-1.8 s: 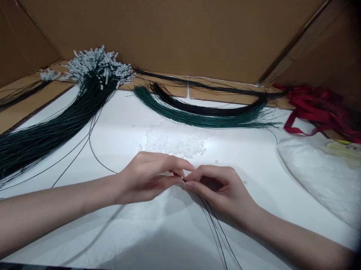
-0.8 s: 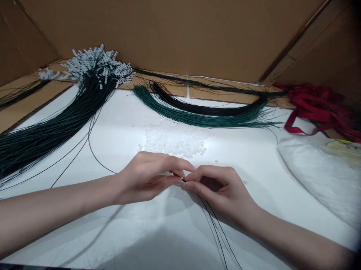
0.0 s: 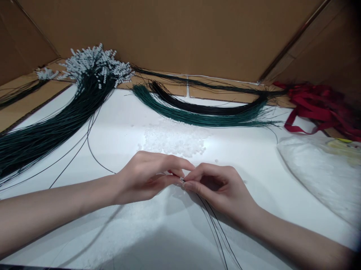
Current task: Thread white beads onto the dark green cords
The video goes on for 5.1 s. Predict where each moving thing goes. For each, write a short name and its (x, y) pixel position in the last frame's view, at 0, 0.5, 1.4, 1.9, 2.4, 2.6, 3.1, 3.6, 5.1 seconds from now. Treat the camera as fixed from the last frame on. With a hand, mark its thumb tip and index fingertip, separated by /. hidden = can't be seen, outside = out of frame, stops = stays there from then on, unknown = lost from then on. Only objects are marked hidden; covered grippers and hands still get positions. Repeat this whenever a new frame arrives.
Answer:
left hand: (179, 177)/(192, 171) (180, 177)/(192, 170) (180, 177)/(194, 171) (181, 178)/(194, 173) (183, 182)/(194, 175) (182, 182)/(196, 176) (180, 181)/(196, 177) (184, 186)/(194, 170) (182, 181)/(192, 163)
right hand: (185, 183)/(186, 187) (185, 183)/(186, 187) (184, 185)/(185, 190) (184, 184)/(187, 188) (186, 182)/(188, 183) (186, 182)/(187, 182) (185, 184)/(187, 184) (186, 179)/(189, 180) (185, 180)/(190, 180)

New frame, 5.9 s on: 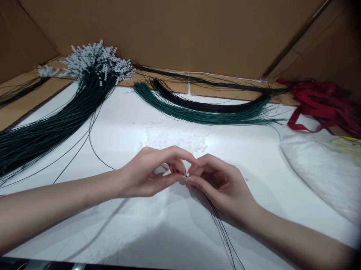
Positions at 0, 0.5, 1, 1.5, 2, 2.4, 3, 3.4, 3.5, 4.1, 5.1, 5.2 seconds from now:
left hand: (182, 177)/(194, 164) (182, 173)/(193, 161) (179, 169)/(191, 164) (178, 174)/(187, 175) (182, 176)/(188, 175) (182, 171)/(193, 156) (178, 175)/(187, 167) (180, 173)/(186, 159) (179, 173)/(186, 159) (178, 170)/(186, 154) (181, 168)/(189, 156) (180, 167)/(189, 155)
right hand: (188, 177)/(191, 177) (188, 175)/(189, 181) (189, 177)/(187, 180) (188, 176)/(186, 175) (187, 178)/(187, 184) (188, 178)/(189, 184) (186, 185)/(189, 186) (187, 179)/(188, 183) (186, 179)/(191, 188) (187, 173)/(190, 182) (189, 172)/(186, 181) (188, 170)/(188, 182)

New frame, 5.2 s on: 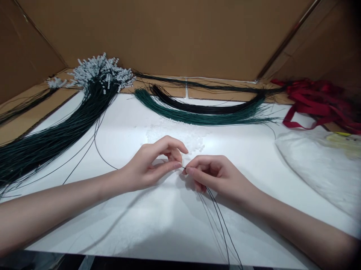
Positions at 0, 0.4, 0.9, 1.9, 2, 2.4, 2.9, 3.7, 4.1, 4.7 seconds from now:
pair of dark green cords: (216, 205) (215, 205) (216, 206) (220, 206) (220, 207) (221, 210) stops
small white bead: hidden hidden hidden hidden hidden (183, 161) (182, 169) (183, 176) stops
left hand: (179, 165)/(186, 153) (180, 167)/(185, 153) (181, 166)/(184, 152) (176, 155)/(184, 154) (176, 154)/(184, 154) (182, 160)/(180, 160) (179, 162)/(181, 168) (180, 174)/(187, 169) (181, 175)/(188, 167) (182, 173)/(190, 165)
right hand: (186, 168)/(186, 179) (185, 167)/(187, 177) (185, 166)/(188, 177) (189, 174)/(195, 182) (189, 175)/(193, 183) (188, 177)/(194, 183) (189, 174)/(193, 181) (188, 179)/(193, 188) (188, 181)/(192, 188) (189, 183)/(193, 190)

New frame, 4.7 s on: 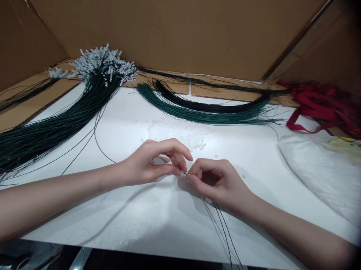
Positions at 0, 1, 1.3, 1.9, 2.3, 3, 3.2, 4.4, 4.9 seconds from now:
small white bead: (183, 173) (182, 174) (183, 173) (183, 174) (183, 174) (184, 174) (183, 172) (191, 178) (194, 179)
left hand: (181, 170)/(191, 162) (182, 171)/(190, 162) (181, 173)/(189, 161) (183, 173)/(188, 163) (184, 174)/(188, 163) (184, 173)/(188, 164) (183, 173)/(189, 163) (180, 168)/(188, 158) (179, 167)/(186, 156)
right hand: (188, 180)/(192, 187) (187, 179)/(191, 186) (187, 179)/(191, 187) (186, 178)/(190, 187) (186, 176)/(190, 186) (186, 177)/(190, 186) (186, 176)/(188, 185) (180, 187)/(194, 180) (180, 184)/(194, 184)

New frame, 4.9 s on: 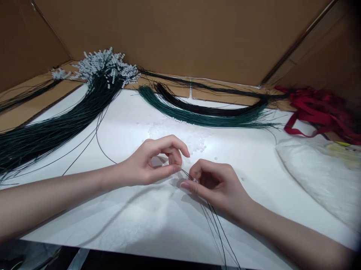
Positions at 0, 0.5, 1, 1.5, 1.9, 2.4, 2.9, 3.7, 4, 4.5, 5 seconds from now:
small white bead: hidden hidden hidden hidden hidden (184, 163) (185, 166) (182, 168) (183, 168) (183, 170) (184, 171)
left hand: (180, 168)/(187, 158) (178, 153)/(186, 153) (177, 152)/(178, 157) (180, 158)/(181, 160) (181, 159)/(177, 155) (180, 160)/(182, 164) (182, 162)/(185, 165) (182, 165)/(188, 163) (183, 167)/(187, 162) (183, 168)/(189, 163) (183, 170)/(190, 163)
right hand: (180, 185)/(194, 186) (185, 177)/(191, 187) (185, 176)/(190, 185) (185, 177)/(190, 185) (186, 176)/(191, 186) (187, 174)/(190, 183) (189, 172)/(191, 180) (189, 173)/(192, 182) (190, 175)/(192, 183) (191, 177)/(192, 185) (189, 178)/(189, 186)

